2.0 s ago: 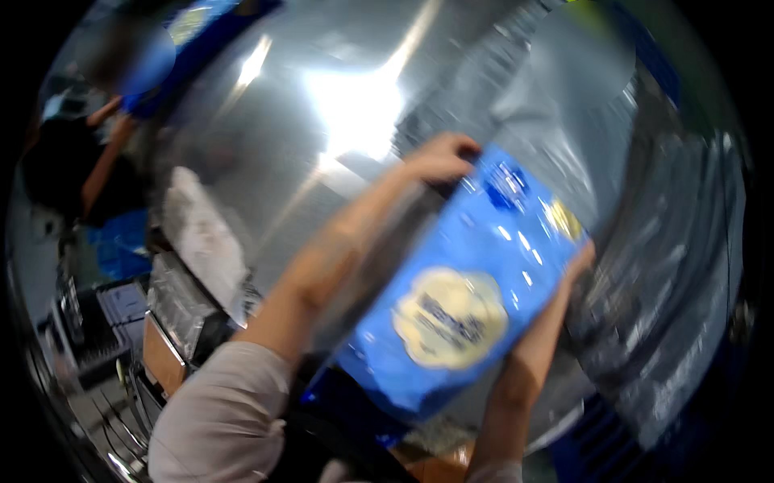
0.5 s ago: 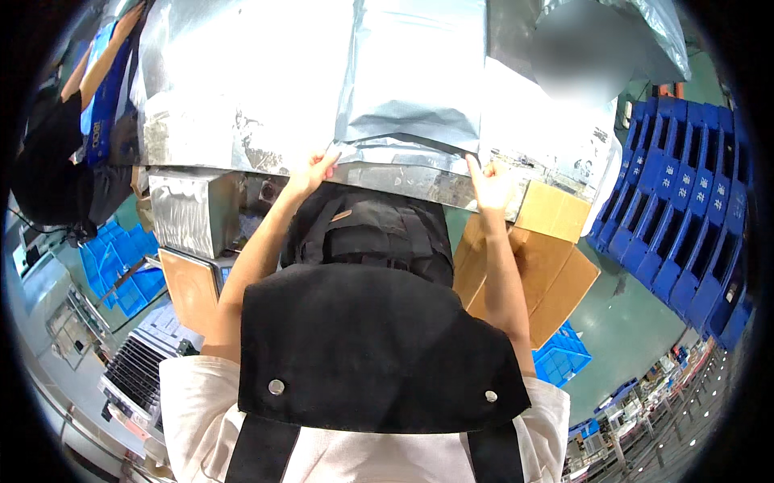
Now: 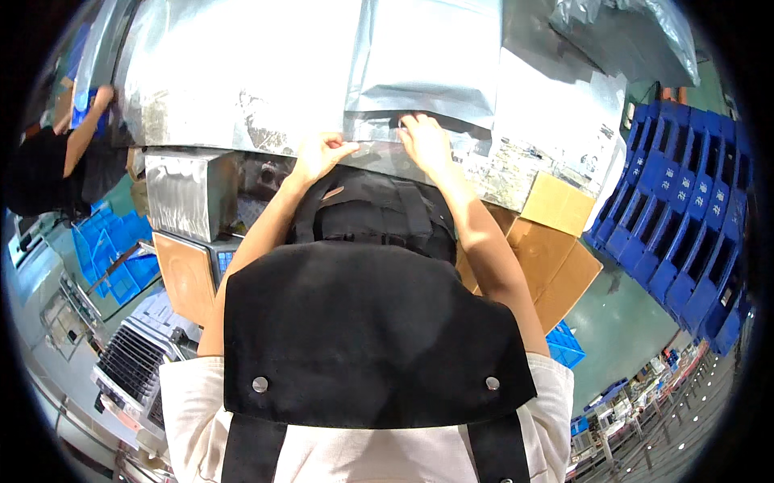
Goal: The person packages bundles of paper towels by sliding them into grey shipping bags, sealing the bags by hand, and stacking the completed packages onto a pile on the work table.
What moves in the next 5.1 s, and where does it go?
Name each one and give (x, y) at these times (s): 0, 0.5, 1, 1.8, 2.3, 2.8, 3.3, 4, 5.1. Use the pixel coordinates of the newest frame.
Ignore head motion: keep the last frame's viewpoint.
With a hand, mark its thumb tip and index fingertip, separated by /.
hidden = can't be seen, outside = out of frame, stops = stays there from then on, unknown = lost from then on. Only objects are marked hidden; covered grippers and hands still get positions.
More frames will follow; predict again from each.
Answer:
grey plastic shipping bag: (426, 66) (426, 79) (425, 70) (427, 32) outside hidden hidden hidden hidden
blue Manhua paper towel pack: hidden hidden hidden hidden hidden hidden hidden (158, 263) (168, 134)
left hand: (352, 138)/(340, 144) (348, 112)/(345, 117) (309, 95)/(308, 76) (359, 37)/(367, 30) outside unknown
right hand: (401, 126)/(408, 116) (417, 165)/(419, 162) (503, 189)/(503, 178) (497, 59)/(495, 57) outside unknown

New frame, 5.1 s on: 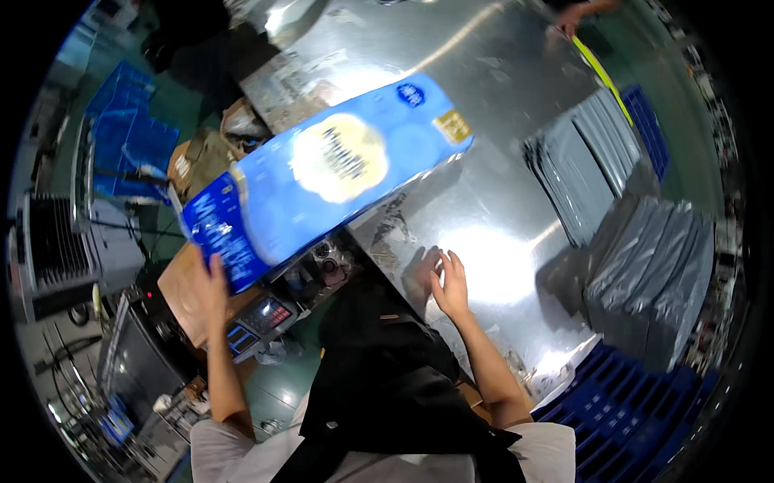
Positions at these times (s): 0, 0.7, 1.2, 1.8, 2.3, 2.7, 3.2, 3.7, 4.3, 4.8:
blue Manhua paper towel pack: (327, 175) (465, 154) (520, 229) (539, 249) (547, 238) (545, 238) (521, 244) (448, 315) hidden hidden
grey plastic shipping bag: hidden hidden hidden hidden (536, 158) (536, 143) (591, 228) (496, 249) (512, 274) (509, 280)
left hand: (215, 258)/(203, 249) (370, 217)/(367, 213) (432, 180)/(447, 197) (487, 230)/(478, 225) (551, 156)/(554, 154) (586, 149)/(583, 144) (545, 146)/(539, 144) (409, 254)/(415, 247) (457, 282)/(443, 282) (429, 283)/(418, 288)
right hand: (436, 276)/(446, 256) (452, 272)/(459, 264) (526, 281)/(523, 257) (531, 305)/(528, 302) (593, 180)/(593, 183) (599, 168)/(610, 170) (588, 214)/(583, 213) (482, 335)/(481, 333) (499, 330)/(495, 333) (472, 308)/(477, 308)

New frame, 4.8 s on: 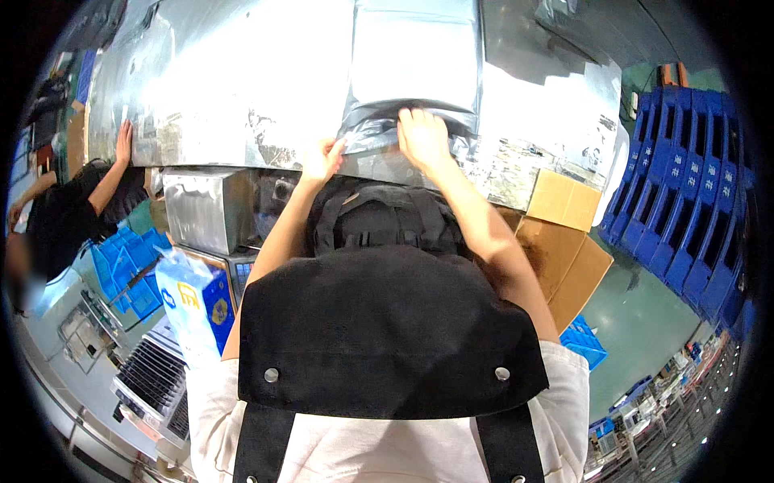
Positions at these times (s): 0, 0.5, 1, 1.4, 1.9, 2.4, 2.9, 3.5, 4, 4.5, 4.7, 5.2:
grey plastic shipping bag: (415, 70) (411, 80) (410, 92) (408, 82) (408, 82) (409, 66) (417, 38) outside hidden hidden hidden hidden
left hand: (345, 141)/(343, 154) (347, 145)/(337, 150) (339, 127)/(334, 127) (324, 126)/(327, 132) (345, 135)/(349, 135) (330, 123)/(351, 115) (354, 53)/(358, 52) outside unknown
right hand: (402, 128)/(408, 124) (409, 141)/(409, 131) (428, 183)/(425, 177) (501, 224)/(501, 219) (470, 144)/(463, 141) (488, 141)/(478, 132) (472, 67)/(474, 66) outside unknown

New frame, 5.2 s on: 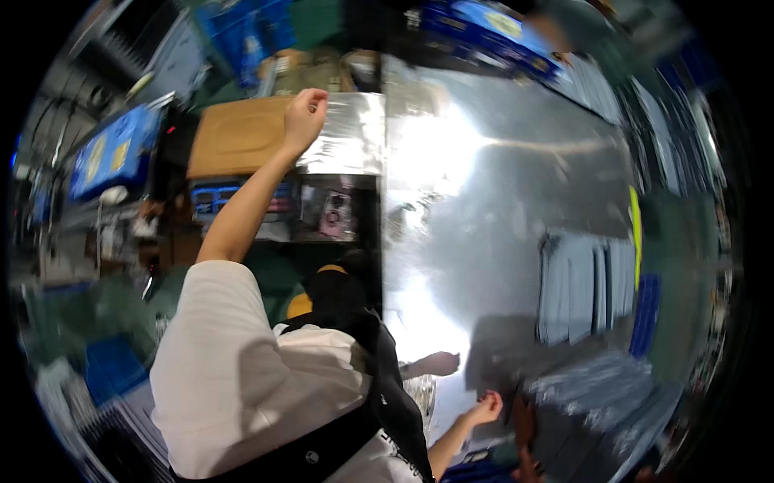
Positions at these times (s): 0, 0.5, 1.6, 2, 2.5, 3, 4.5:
blue Manhua paper towel pack: (115, 153) (115, 153) (461, 149) (489, 160) (496, 288) (534, 337) (515, 317)
left hand: (322, 103)/(323, 100) (173, 147)/(196, 150) (321, 109)/(332, 105) (348, 111)/(352, 112) (489, 170)/(481, 181) (492, 268)/(490, 266) (551, 271)/(552, 271)
right hand: (490, 394)/(491, 390) (450, 217)/(451, 210) (422, 306)/(415, 304) (429, 209)/(419, 204) (498, 315)/(483, 297) (475, 358)/(486, 353) (573, 314)/(571, 316)

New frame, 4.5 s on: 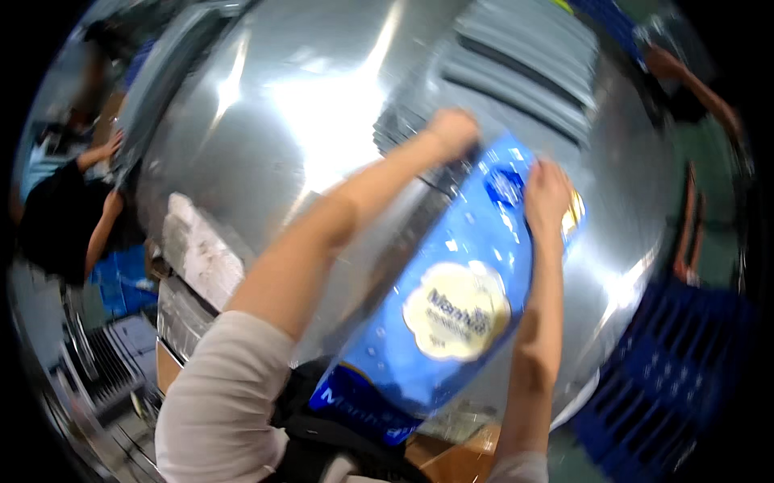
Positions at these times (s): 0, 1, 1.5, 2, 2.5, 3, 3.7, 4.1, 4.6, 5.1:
blue Manhua paper towel pack: (453, 290) (470, 261) hidden hidden hidden hidden hidden hidden hidden hidden
grey plastic shipping bag: (496, 109) (507, 115) (433, 275) (452, 265) (454, 263) (427, 337) (414, 361) (429, 338) (451, 290) (595, 302)
left hand: (460, 143)/(462, 140) (449, 155)/(447, 151) (348, 366)/(348, 358) (363, 345)/(360, 346) (355, 348)/(353, 349) (348, 345)/(348, 341) (337, 335)/(376, 339) (319, 340)/(335, 335) (387, 263)/(381, 251) (556, 330)/(522, 277)
right hand: (536, 166)/(539, 166) (556, 196)/(556, 200) (423, 344)/(429, 340) (441, 374)/(454, 383) (396, 352)/(407, 344) (378, 389)/(376, 387) (482, 385)/(486, 376) (490, 389)/(485, 384) (512, 300)/(500, 294) (607, 379)/(604, 358)

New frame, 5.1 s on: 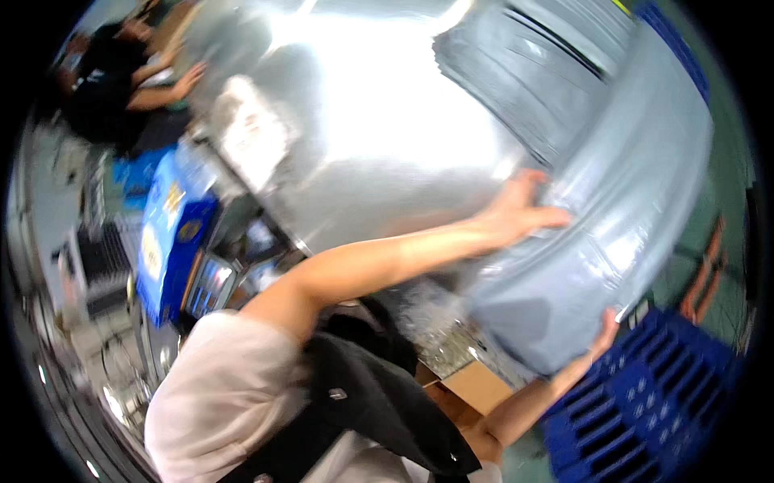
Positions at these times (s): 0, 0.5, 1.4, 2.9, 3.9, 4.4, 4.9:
grey plastic shipping bag: (605, 217) (623, 189) stops
blue Manhua paper towel pack: (173, 235) (173, 235) (219, 187) (331, 148) (501, 188) (490, 185) (450, 207)
grey plastic shipping bag: (514, 85) (514, 85) (514, 85) (514, 85) (500, 56) (473, 64) (460, 65)
left hand: (563, 221)/(535, 177) (236, 179)/(228, 165) (158, 259)/(164, 273) (279, 179)/(300, 173) (526, 39)/(505, 33) (459, 64)/(470, 46) (497, 58)/(495, 54)
right hand: (607, 325)/(606, 309) (593, 328)/(597, 331) (339, 195)/(343, 178) (367, 200)/(376, 198) (578, 64)/(586, 84) (572, 51)/(577, 72) (535, 85)/(539, 88)

